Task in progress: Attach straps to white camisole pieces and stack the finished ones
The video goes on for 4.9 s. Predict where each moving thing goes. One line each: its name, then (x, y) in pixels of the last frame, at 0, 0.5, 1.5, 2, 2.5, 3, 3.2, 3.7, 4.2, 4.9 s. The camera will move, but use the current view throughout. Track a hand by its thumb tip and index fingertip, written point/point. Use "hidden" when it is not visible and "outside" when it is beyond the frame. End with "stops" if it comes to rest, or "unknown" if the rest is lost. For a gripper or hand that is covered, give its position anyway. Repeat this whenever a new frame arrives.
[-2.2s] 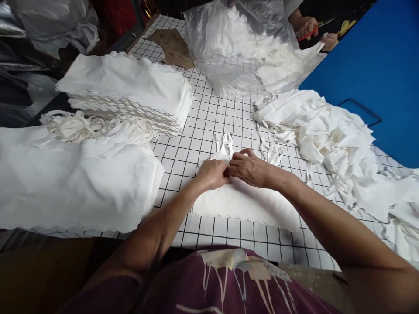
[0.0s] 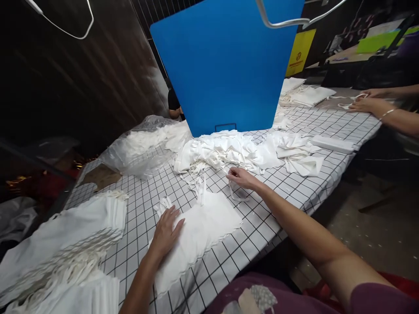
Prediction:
white camisole piece with straps: (240, 166) (234, 188) (168, 148) (207, 224) (215, 220) (222, 215) (226, 211) (224, 209) (225, 210) (216, 204)
left hand: (182, 219)/(183, 209) (227, 181)/(227, 171) (70, 82)/(120, 83) (190, 201)/(189, 203) (195, 224)/(202, 217) (188, 207)/(191, 209) (186, 204)/(187, 203) (228, 241)/(227, 245) (219, 215)/(217, 218) (213, 188)/(207, 191)
right hand: (226, 175)/(230, 179) (293, 195)/(289, 196) (226, 158)/(224, 154) (238, 170)/(242, 170) (217, 196)/(217, 197) (226, 179)/(228, 182) (230, 175)/(232, 173) (249, 193)/(251, 194) (227, 227)/(226, 221) unknown

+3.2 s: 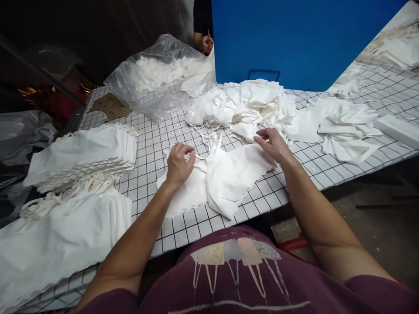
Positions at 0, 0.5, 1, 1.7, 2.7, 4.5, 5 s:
white camisole piece with straps: (236, 173) (237, 170) (240, 172) (236, 163) (207, 143) (154, 149) (119, 148)
left hand: (198, 155)/(198, 154) (232, 199)/(230, 201) (233, 174)/(229, 176) (239, 142)/(229, 145) (123, 93)/(119, 95) unknown
right hand: (254, 137)/(256, 136) (271, 162)/(271, 163) (238, 187)/(237, 181) unknown

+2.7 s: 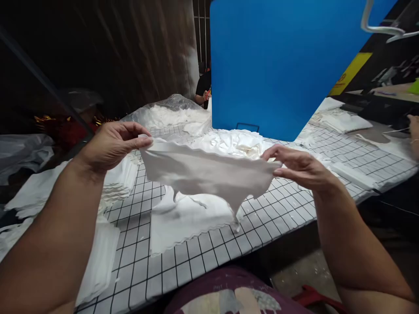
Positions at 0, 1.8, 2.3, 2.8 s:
white camisole piece with straps: (208, 173) (166, 175) (148, 172) (159, 111)
right hand: (267, 169)/(263, 169) (213, 187)/(208, 186) (222, 173)/(224, 172) (200, 97)/(207, 99)

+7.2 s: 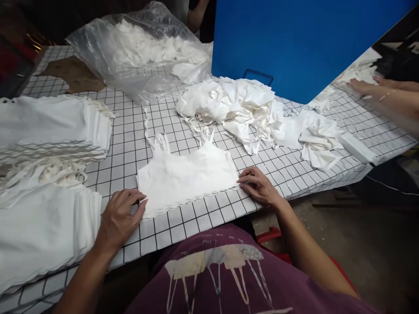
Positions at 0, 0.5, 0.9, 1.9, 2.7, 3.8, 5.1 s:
left hand: (145, 202)/(147, 200) (216, 168)/(217, 170) (225, 159)/(223, 152) (226, 160)/(226, 151) (224, 157)/(225, 154) (214, 140)/(223, 147) (216, 140)/(222, 145)
right hand: (243, 185)/(238, 183) (230, 176)/(231, 180) (194, 127)/(198, 127) (218, 120)/(217, 138) (212, 140)/(217, 146) (221, 163)/(221, 165) (216, 149)/(221, 154)

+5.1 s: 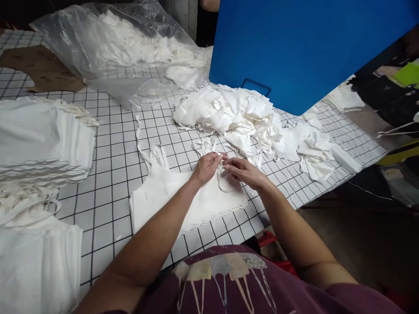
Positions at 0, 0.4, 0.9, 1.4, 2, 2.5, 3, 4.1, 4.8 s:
left hand: (224, 157)/(229, 161) (222, 155)/(227, 161) (220, 152)/(224, 154) (217, 153)/(219, 154) (212, 180)/(206, 178) (214, 179)/(212, 181) (214, 179)/(212, 182) (211, 181)/(211, 184) (214, 179)/(213, 180)
right hand: (225, 168)/(228, 171) (242, 201)/(241, 206) (250, 196)/(244, 199) (226, 169)/(226, 173) (221, 168)/(224, 173) (218, 174)/(222, 178) (219, 175)/(223, 178) (216, 177)/(221, 181) (216, 172)/(221, 177)

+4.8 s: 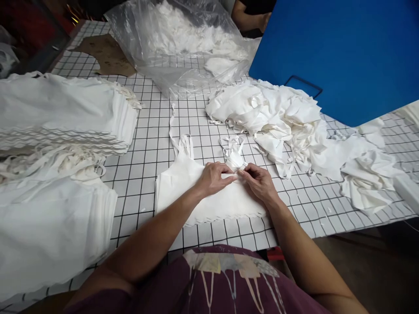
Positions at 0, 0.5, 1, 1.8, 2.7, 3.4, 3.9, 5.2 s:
white camisole piece with straps: (212, 194) (212, 194) (210, 195) (209, 198) (201, 199) (205, 203) (207, 200) (202, 201)
left hand: (236, 177)/(235, 178) (237, 177)/(233, 181) (236, 178)/(233, 169) (220, 170)/(223, 167) (207, 169)/(205, 160) (206, 171)/(206, 159) (208, 171)/(205, 163) (203, 173)/(199, 147)
right hand: (240, 171)/(244, 177) (237, 173)/(238, 176) (232, 122)/(235, 131) (232, 162)/(230, 154) (167, 144)/(173, 147) (201, 203)/(196, 194) (173, 136)/(168, 131) (186, 161)/(198, 169)

